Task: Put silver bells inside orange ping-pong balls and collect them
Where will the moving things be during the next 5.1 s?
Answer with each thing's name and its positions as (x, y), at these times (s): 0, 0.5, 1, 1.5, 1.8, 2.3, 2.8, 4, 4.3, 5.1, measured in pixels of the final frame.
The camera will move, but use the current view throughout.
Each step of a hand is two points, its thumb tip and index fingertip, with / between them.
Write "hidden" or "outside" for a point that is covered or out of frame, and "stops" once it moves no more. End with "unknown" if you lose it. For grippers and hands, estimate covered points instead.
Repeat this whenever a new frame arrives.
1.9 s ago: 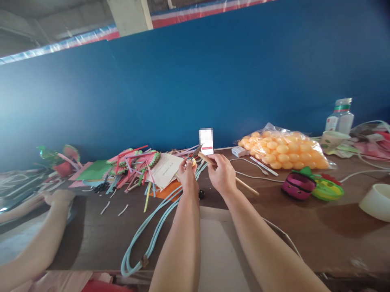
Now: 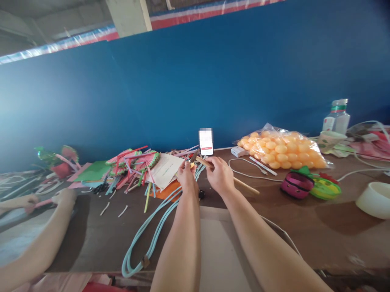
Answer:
wooden-handled hammer: (224, 172) (224, 171) (224, 171) (224, 171) (225, 170) (226, 170) (225, 172) (235, 191) stops
orange ping-pong ball: (192, 166) (192, 163) (192, 165) (193, 165) (193, 162) (194, 161) (194, 165) (194, 166) (201, 164) (206, 164)
left hand: (187, 162)/(187, 161) (187, 160)/(187, 160) (186, 161)/(186, 160) (186, 161)/(186, 159) (189, 159)/(187, 157) (192, 158)/(189, 156) (189, 160)/(187, 158) (191, 163)/(190, 163) (196, 160)/(197, 160) (204, 159)/(203, 159)
right hand: (211, 167)/(206, 161) (213, 164)/(209, 158) (212, 165)/(207, 159) (211, 166)/(206, 160) (213, 163)/(208, 158) (215, 163)/(209, 157) (212, 165)/(207, 160) (215, 176)/(211, 173) (210, 161)/(206, 158) (208, 160)/(206, 160)

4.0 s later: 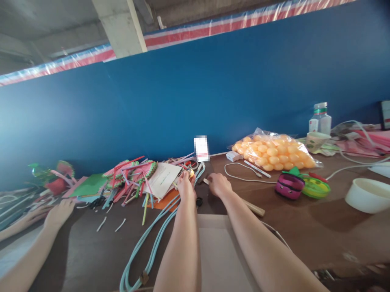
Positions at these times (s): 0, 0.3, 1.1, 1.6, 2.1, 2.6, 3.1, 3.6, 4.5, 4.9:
orange ping-pong ball: (191, 174) (197, 171) (201, 171) (200, 171) (201, 172) (201, 171) (201, 173) (203, 176) stops
left hand: (187, 170)/(186, 171) (192, 167)/(193, 167) (199, 166)/(198, 166) (201, 166)/(198, 167) (199, 165)/(198, 167) (200, 166)/(198, 166) (200, 167)/(199, 168) (201, 170)/(200, 171) stops
right hand: (211, 182)/(208, 179) (205, 167)/(202, 165) (203, 167)/(201, 167) (202, 169)/(201, 168) (201, 168)/(200, 168) (202, 167)/(201, 167) (202, 168)/(201, 169) (210, 168)/(209, 169) (208, 175)/(205, 174) (205, 171)/(205, 173)

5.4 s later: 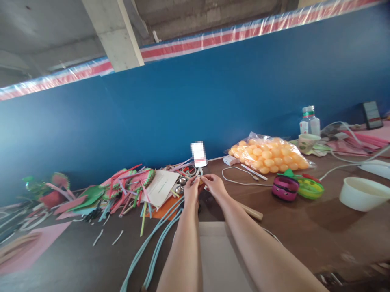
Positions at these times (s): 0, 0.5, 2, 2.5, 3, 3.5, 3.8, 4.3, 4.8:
wooden-handled hammer: (232, 201) (232, 201) (232, 201) (232, 201) (230, 201) (232, 201) (226, 191) (224, 191) (224, 189)
orange ping-pong ball: (200, 182) (200, 182) (201, 182) (201, 182) (198, 181) (194, 182) stops
left hand: (199, 176)/(197, 176) (198, 178)/(197, 177) (200, 176)/(199, 177) (199, 177)/(199, 177) (195, 177)/(195, 176) (190, 178)/(190, 178) stops
right hand: (201, 177)/(201, 178) (202, 177)/(201, 180) (202, 177)/(201, 179) (202, 177)/(201, 180) (210, 189)/(208, 185) (209, 187)/(208, 181) (206, 178)/(203, 170) (204, 180)/(199, 171) (205, 178)/(199, 170)

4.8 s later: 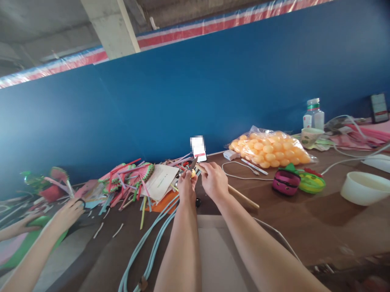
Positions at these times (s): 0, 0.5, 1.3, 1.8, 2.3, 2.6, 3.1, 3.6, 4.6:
wooden-handled hammer: (224, 183) (224, 184) (225, 183) (227, 183) (233, 183) (233, 181) stops
orange ping-pong ball: (193, 174) (193, 174) (198, 173) (199, 171) (203, 170) (202, 170) stops
left hand: (189, 170)/(189, 170) (189, 171)/(189, 171) (195, 168)/(195, 168) (196, 166)/(195, 166) (202, 167)/(199, 166) (201, 168)/(199, 166) (200, 167)/(199, 166) (196, 167)/(197, 167) (194, 167)/(194, 165)
right hand: (206, 172)/(199, 164) (205, 172)/(200, 164) (208, 169)/(203, 161) (209, 171)/(204, 163) (214, 171)/(209, 162) (215, 168)/(209, 161) (214, 169)/(209, 161) (215, 167)/(210, 159) (213, 168)/(207, 160)

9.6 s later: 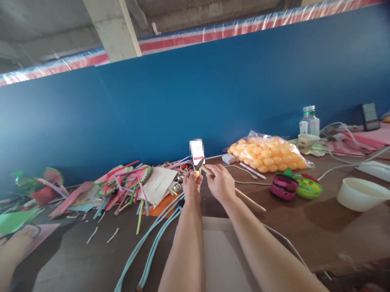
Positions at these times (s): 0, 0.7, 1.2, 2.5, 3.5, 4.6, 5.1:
wooden-handled hammer: (230, 186) (230, 186) (230, 187) (229, 185) (230, 186) (237, 201) (237, 202)
right hand: (210, 174)/(205, 166) (210, 175)/(204, 168) (210, 175)/(204, 166) (211, 173)/(205, 165) (210, 175)/(204, 167) (210, 181)/(208, 176) (211, 163)/(204, 160)

